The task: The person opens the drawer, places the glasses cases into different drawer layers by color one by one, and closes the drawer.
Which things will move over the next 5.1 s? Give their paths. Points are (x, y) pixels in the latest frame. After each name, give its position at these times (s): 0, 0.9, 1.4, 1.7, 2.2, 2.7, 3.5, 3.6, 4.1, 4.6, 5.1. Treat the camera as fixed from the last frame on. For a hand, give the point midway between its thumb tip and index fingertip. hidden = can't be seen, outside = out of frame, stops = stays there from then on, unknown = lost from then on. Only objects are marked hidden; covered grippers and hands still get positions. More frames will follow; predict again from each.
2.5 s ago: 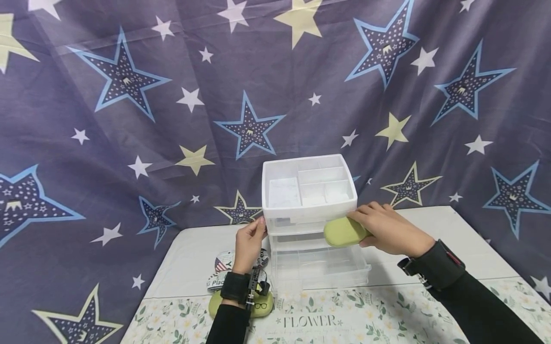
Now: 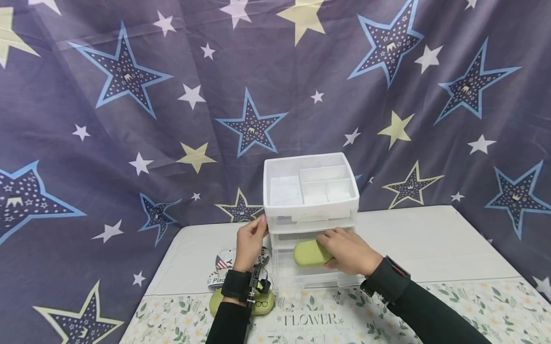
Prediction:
right hand: (310, 253) (319, 257) (325, 258) (325, 257) (324, 254) (329, 248) (328, 245) (328, 244) (323, 246) (322, 239) (335, 227)

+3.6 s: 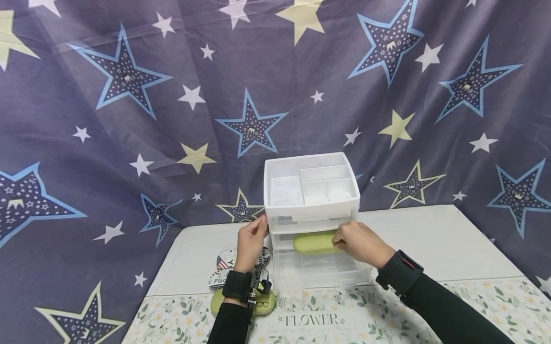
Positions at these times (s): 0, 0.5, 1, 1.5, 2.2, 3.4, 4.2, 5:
left hand: (257, 215) (257, 215) (257, 214) (257, 214) (257, 215) (257, 221) (245, 256) (241, 301)
right hand: (329, 245) (323, 246) (323, 239) (336, 227) (345, 217) (343, 213) stops

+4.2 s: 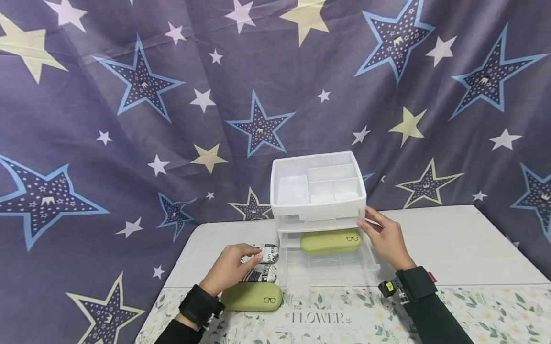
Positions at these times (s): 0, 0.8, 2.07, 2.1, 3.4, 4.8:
green glasses case: (251, 296) (252, 297) (252, 297) (252, 297) (250, 252) (305, 242)
left hand: (253, 253) (249, 295) (245, 297) (245, 296) (240, 252) (295, 243)

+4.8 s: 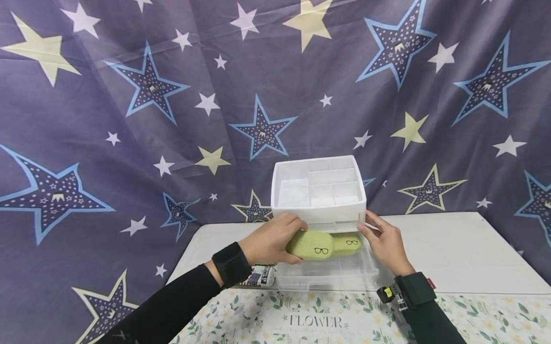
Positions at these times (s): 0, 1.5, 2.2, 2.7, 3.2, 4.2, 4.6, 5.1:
green glasses case: (304, 245) (338, 257) (334, 261) (334, 263) (334, 264) (333, 265) stops
left hand: (295, 245) (325, 256) (322, 260) (323, 262) (322, 262) (320, 262) (323, 264) (325, 278)

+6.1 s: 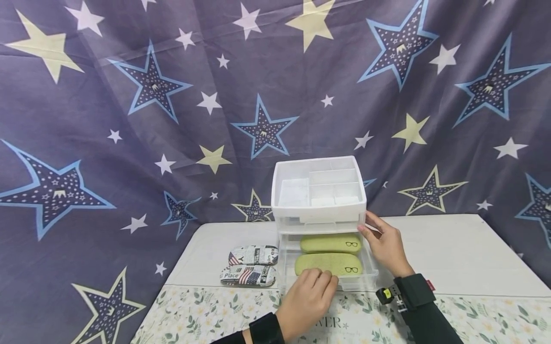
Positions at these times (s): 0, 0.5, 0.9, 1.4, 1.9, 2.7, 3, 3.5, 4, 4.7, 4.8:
clear plastic drawer: (328, 267) (328, 267) (327, 267) (327, 266) (327, 262) (326, 257) (326, 254) (325, 252) (325, 249) (324, 246) (323, 245)
left hand: (323, 279) (322, 278) (322, 277) (320, 276) (320, 273) (319, 264) (319, 261) (318, 258) (317, 254) (318, 248) (317, 247)

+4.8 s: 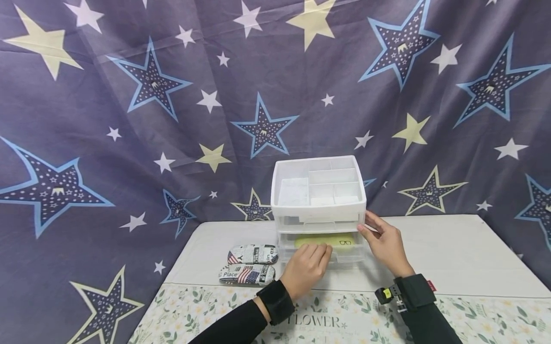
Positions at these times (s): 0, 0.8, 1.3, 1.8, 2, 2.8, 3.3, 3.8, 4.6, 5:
left hand: (316, 247) (316, 240) (316, 237) (316, 235) (316, 235) (316, 234) (317, 235) (314, 240) (316, 252) (315, 251)

